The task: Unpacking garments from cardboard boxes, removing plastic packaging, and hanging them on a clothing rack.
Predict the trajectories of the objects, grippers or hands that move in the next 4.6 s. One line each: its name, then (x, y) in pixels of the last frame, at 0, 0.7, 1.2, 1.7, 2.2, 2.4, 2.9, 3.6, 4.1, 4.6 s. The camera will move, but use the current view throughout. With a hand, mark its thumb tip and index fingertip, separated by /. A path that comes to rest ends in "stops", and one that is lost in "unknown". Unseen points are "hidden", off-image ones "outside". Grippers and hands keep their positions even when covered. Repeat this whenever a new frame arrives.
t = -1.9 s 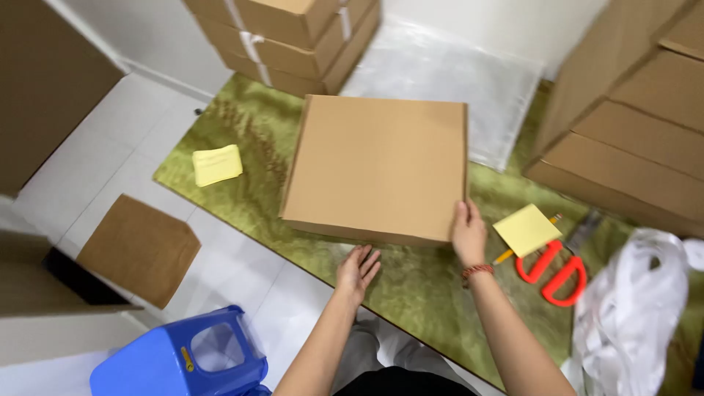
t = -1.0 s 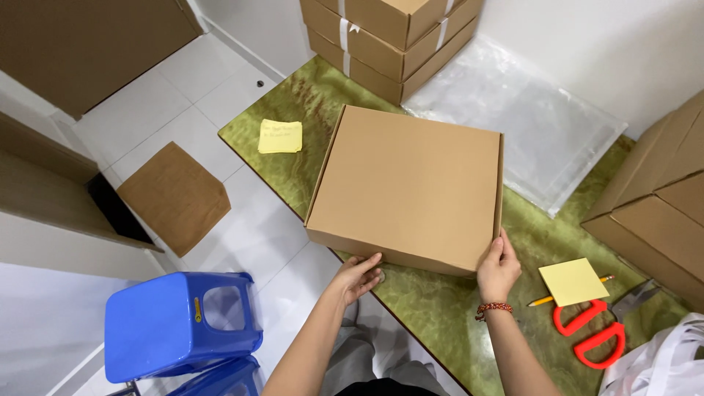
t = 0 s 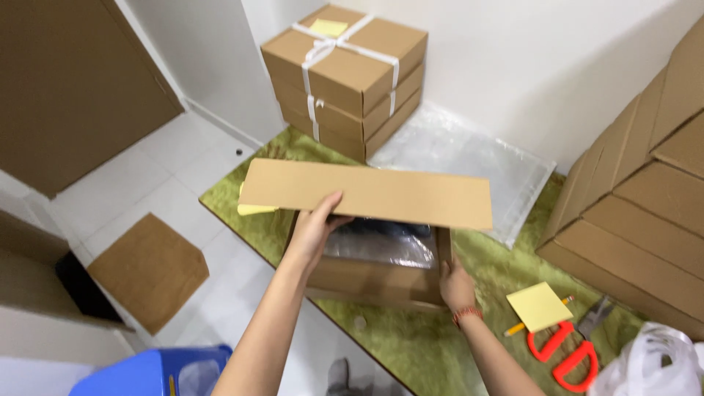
brown cardboard mailer box: (372, 231) (361, 180) (356, 177) (363, 183) stops
clear plastic zip bag: (380, 242) (380, 242) (364, 227) (357, 225) (351, 204) (347, 196) (333, 207) (336, 240) (336, 306) (335, 289)
black drawstring pants: (383, 228) (383, 228) (372, 216) (370, 219) (370, 205) (367, 196) (367, 204) (360, 222) stops
left hand: (344, 188)/(334, 184) (345, 109)/(340, 106) (340, 235)/(324, 204) (330, 241)/(328, 248) (324, 224)/(340, 203) (322, 208)/(328, 182) (282, 180)/(310, 165) (278, 227)/(313, 229) (276, 311)/(257, 291) (446, 354)/(449, 336)
right hand: (441, 263)/(446, 252) (440, 262)/(445, 257) (444, 259)/(445, 241) (398, 256)/(425, 230) (418, 228)/(424, 226) (423, 213)/(429, 210) (448, 192)/(440, 182) (470, 274)/(465, 266) (462, 347)/(472, 324) (452, 343)/(455, 334)

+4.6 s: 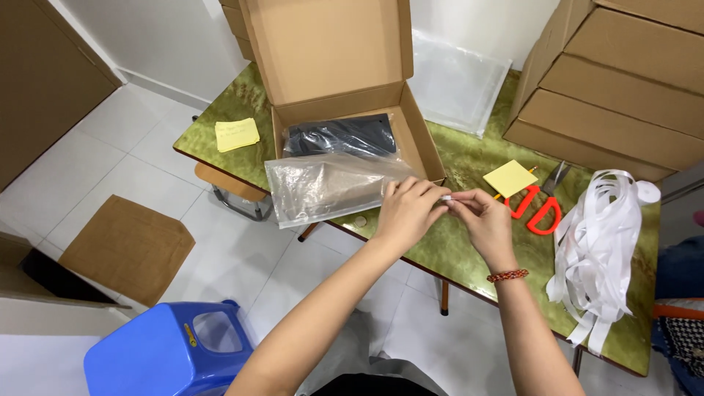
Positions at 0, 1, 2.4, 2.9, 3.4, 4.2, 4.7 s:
clear plastic zip bag: (341, 171) (364, 170) (385, 167) (374, 176) (380, 190) (400, 170) (405, 155)
black drawstring pants: (341, 136) (341, 136) (341, 136) (341, 136) (351, 147) (360, 149) (368, 146)
left hand: (446, 211)/(446, 195) (302, 212)/(296, 220) (334, 196)/(338, 147) (332, 216)/(352, 165) (297, 143)/(304, 138) (314, 126)/(318, 121) (283, 154)/(285, 159)
right hand: (449, 203)/(450, 195) (490, 174)/(490, 174) (406, 215)/(403, 207) (350, 198)/(359, 178) (354, 140)/(371, 165) (369, 134)/(368, 143) (371, 116)/(367, 132)

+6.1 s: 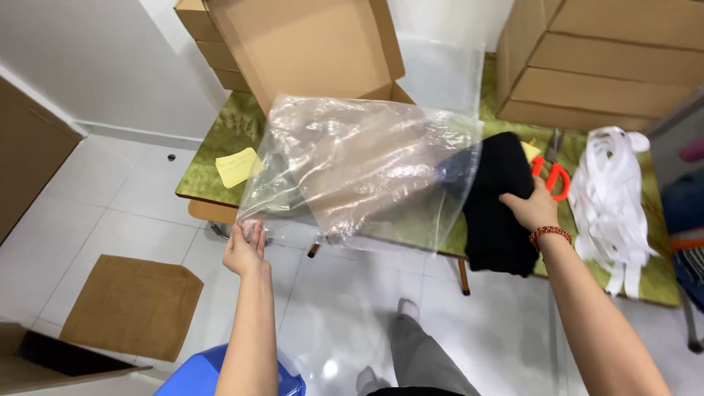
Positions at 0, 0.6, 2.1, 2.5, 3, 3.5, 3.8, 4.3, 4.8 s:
clear plastic zip bag: (363, 174) (356, 200) (357, 212) stops
black drawstring pants: (500, 204) (490, 232) (396, 285) (350, 349) (360, 318) (380, 325) (342, 322) (307, 363) (353, 353)
left hand: (233, 226)/(238, 226) (297, 220)/(252, 214) (378, 316)/(341, 256) (351, 313)/(361, 287) (226, 308)/(285, 257) (345, 332)/(336, 269) (319, 302)/(329, 265) (303, 295)/(331, 275) (239, 304)/(291, 260)
right hand: (501, 196)/(526, 176) (506, 219)/(503, 217) (446, 247)/(430, 243) (391, 329)/(358, 274) (394, 274)/(394, 267) (415, 248)/(403, 242) (385, 313)/(392, 227) (346, 337)/(328, 304) (368, 295)/(366, 310)

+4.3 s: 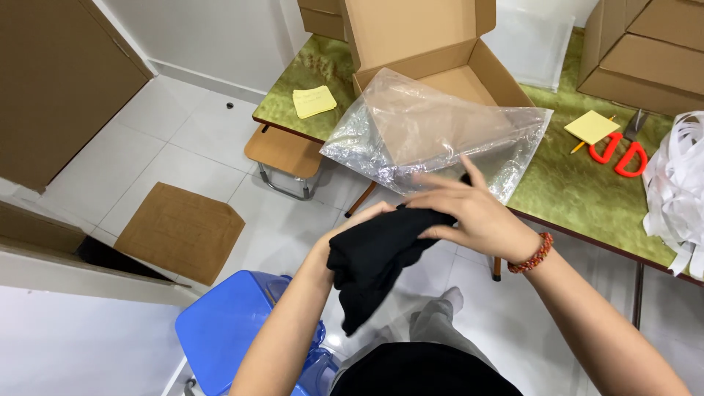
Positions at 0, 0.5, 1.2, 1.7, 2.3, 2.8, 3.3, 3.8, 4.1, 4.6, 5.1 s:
black drawstring pants: (380, 253) (421, 254) (427, 230) (424, 223) (466, 242) (445, 241) (482, 271) (697, 341) outside outside outside
left hand: (379, 199)/(399, 196) (335, 182)/(372, 168) (370, 181)/(366, 175) (366, 172)/(375, 173) (425, 207)/(405, 183) (433, 197)/(413, 194) (480, 247)/(477, 235) (639, 332)/(634, 329) outside outside unknown
right hand: (417, 239)/(405, 207) (433, 218)/(427, 235) (519, 172)/(482, 167) (447, 212)/(438, 203) (484, 175)/(452, 182) (473, 234)/(461, 203) (534, 236)/(519, 235) outside outside outside unknown

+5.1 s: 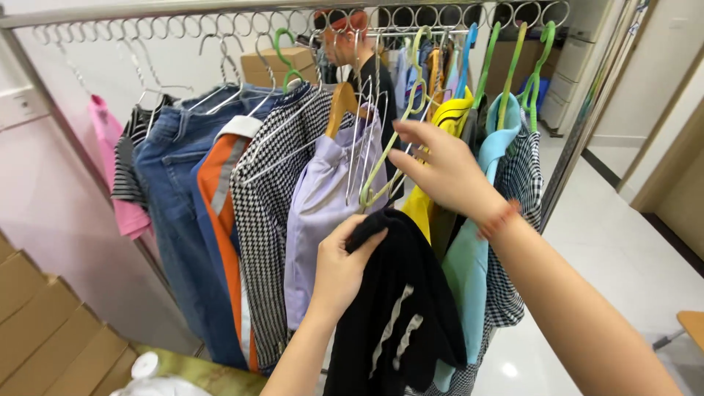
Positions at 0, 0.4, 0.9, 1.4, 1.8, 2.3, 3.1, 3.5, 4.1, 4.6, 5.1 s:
black drawstring pants: (396, 308) (376, 269) (363, 265) (366, 312) (384, 372) outside outside outside outside outside (396, 395)
pale green plastic hanger: (394, 148) (420, 122) (415, 100) (434, 151) (472, 201) (538, 278) (478, 312) (495, 352) (487, 385) (465, 387) (405, 319)
left hand: (386, 228)/(384, 224) (370, 206)/(371, 201) (360, 207)/(362, 202) (371, 225)/(370, 226) (381, 276)/(378, 278) (375, 313)/(374, 316) (386, 331)/(385, 326) (345, 328)/(348, 324) (358, 347)/(361, 340) (365, 364)/(363, 341) (352, 310)/(351, 277)
right hand: (392, 155)/(397, 127) (399, 112)/(424, 91) (416, 86)/(421, 68) (470, 72)/(464, 87) (535, 128)/(554, 108) (631, 256)/(606, 225) (515, 347)/(500, 347) (543, 353)/(535, 358) (482, 364)/(482, 370) (469, 360)/(448, 362) (413, 306)/(400, 257)

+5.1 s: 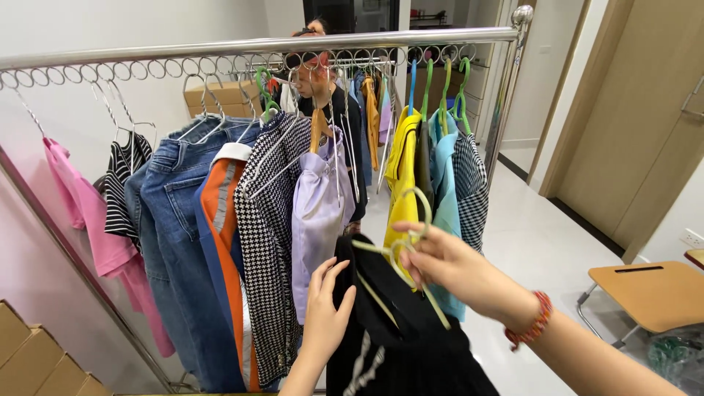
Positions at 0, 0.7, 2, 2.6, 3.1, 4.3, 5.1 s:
black drawstring pants: (401, 335) (362, 291) (367, 236) (392, 239) (400, 238) (362, 254) (357, 246)
pale green plastic hanger: (401, 270) (325, 208) (361, 120) (369, 119) stops
left hand: (351, 289)/(346, 263) (346, 269)/(352, 249) (347, 195)/(351, 178) (388, 169)/(386, 166) (380, 160)/(381, 161) (365, 188)/(370, 181) (354, 178)/(358, 161)
right hand: (406, 257)/(389, 228) (369, 190)/(365, 180) (367, 115)/(370, 106) (388, 173)/(381, 147) (397, 172)/(386, 163) (372, 151)/(368, 157) (369, 139)/(365, 153)

